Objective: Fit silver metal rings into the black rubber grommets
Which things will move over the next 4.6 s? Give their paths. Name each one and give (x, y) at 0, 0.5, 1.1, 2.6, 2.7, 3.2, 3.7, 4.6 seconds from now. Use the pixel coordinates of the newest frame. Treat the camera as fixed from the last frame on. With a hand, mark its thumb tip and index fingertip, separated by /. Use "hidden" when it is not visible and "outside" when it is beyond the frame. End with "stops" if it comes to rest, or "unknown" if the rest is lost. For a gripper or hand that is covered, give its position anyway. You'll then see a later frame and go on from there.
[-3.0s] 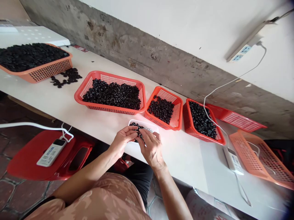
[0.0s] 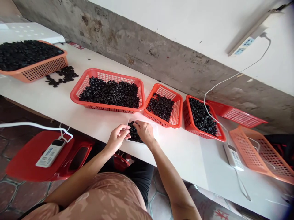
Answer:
black rubber grommet: hidden hidden (133, 130) (140, 132) (141, 132) (141, 133) (138, 134) (136, 134)
left hand: (130, 130)/(130, 129) (130, 130)/(130, 130) (134, 129)/(133, 127) (141, 134)/(142, 130) (143, 134)/(144, 131) (141, 131)/(139, 130) (139, 131)/(136, 131) (135, 134)/(135, 132)
right hand: (134, 124)/(134, 124) (132, 122)/(132, 124) (144, 128)/(141, 126) (146, 131)/(144, 131) (145, 131)/(144, 132) (145, 133)/(145, 133) (142, 138)/(139, 130) (147, 130)/(146, 130)

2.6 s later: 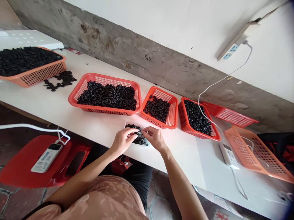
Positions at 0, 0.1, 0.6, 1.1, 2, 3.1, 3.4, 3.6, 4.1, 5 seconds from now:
left hand: (138, 135)/(139, 131) (140, 135)/(141, 132) (138, 132)/(136, 131) (136, 132)/(133, 132) (132, 135)/(132, 133) (135, 134)/(135, 137) (135, 134)/(136, 133) (135, 135)/(136, 131) (135, 135)/(134, 131) (137, 139)/(139, 141)
right hand: (143, 132)/(141, 132) (142, 132)/(141, 133) (142, 133)/(141, 134) (139, 139)/(135, 131) (145, 131)/(143, 132) (137, 134)/(133, 133) (141, 133)/(137, 133) (140, 135)/(136, 134) (133, 141)/(133, 132) (133, 140)/(133, 132)

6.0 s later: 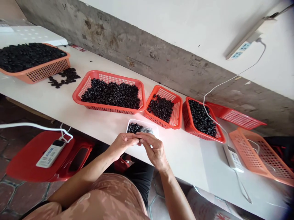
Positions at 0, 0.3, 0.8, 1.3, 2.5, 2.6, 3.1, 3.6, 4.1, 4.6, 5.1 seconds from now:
left hand: (138, 140)/(142, 142) (139, 139)/(141, 142) (141, 140)/(142, 144) (140, 141)/(141, 141) (130, 130)/(131, 129) (130, 130)/(130, 129) (132, 132)/(131, 130) (139, 134)/(140, 130) (138, 133)/(138, 132) (137, 133)/(138, 132) (144, 132)/(145, 132)
right hand: (142, 140)/(135, 136) (134, 143)/(137, 132) (138, 140)/(137, 134) (135, 142)/(134, 140) (155, 121)/(152, 121) (148, 129)/(146, 129) (138, 138)/(140, 139) (139, 128)/(142, 135) (149, 129)/(148, 130) (146, 130)/(144, 132) (145, 132)/(144, 135)

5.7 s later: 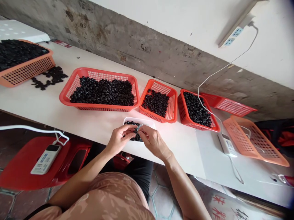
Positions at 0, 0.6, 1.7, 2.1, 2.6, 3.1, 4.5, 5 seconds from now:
left hand: (136, 134)/(137, 127) (134, 133)/(135, 130) (132, 132)/(133, 132) (133, 133)/(134, 132) (134, 134)/(135, 133) (135, 135)/(135, 136) (133, 134)/(135, 136) (131, 134)/(133, 126)
right hand: (140, 132)/(138, 135) (139, 129)/(139, 132) (146, 129)/(143, 129) (141, 128)/(141, 126) (136, 134)/(131, 130) (137, 135)/(132, 133) (135, 136)/(130, 132) (136, 133)/(134, 132)

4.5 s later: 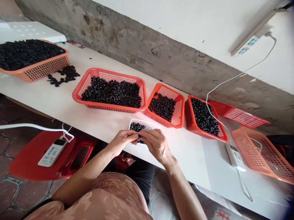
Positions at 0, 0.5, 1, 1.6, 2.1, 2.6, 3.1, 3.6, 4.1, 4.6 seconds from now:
left hand: (140, 135)/(141, 138) (138, 136)/(140, 128) (139, 138)/(141, 128) (141, 136)/(143, 137) (140, 138)/(143, 140) (141, 142)/(143, 144) (141, 138)/(141, 135) (137, 134)/(137, 135) stops
right hand: (142, 138)/(137, 134) (143, 135)/(141, 134) (141, 136)/(139, 136) (139, 137)/(139, 134) (138, 138)/(138, 132) (137, 143)/(135, 140) (169, 109)/(178, 97) (150, 131)/(147, 130) (143, 131)/(140, 129) (146, 128)/(146, 128)

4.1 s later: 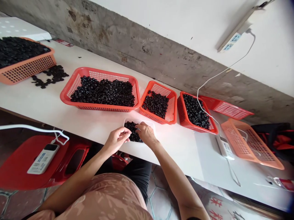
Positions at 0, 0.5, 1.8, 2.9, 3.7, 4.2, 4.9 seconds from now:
black rubber grommet: hidden (129, 133) (130, 129) (137, 130) (139, 130) (137, 133) (134, 133)
left hand: (131, 133)/(131, 135) (130, 134)/(130, 134) (130, 130)/(132, 125) (136, 132)/(136, 132) (141, 132)/(141, 128) (139, 138)/(138, 127) (134, 135)/(133, 131)
right hand: (138, 130)/(135, 127) (140, 126)/(140, 127) (138, 131)/(137, 132) (140, 132)/(138, 130) (153, 130)/(150, 129) (143, 136)/(139, 135) (149, 131)/(146, 131)

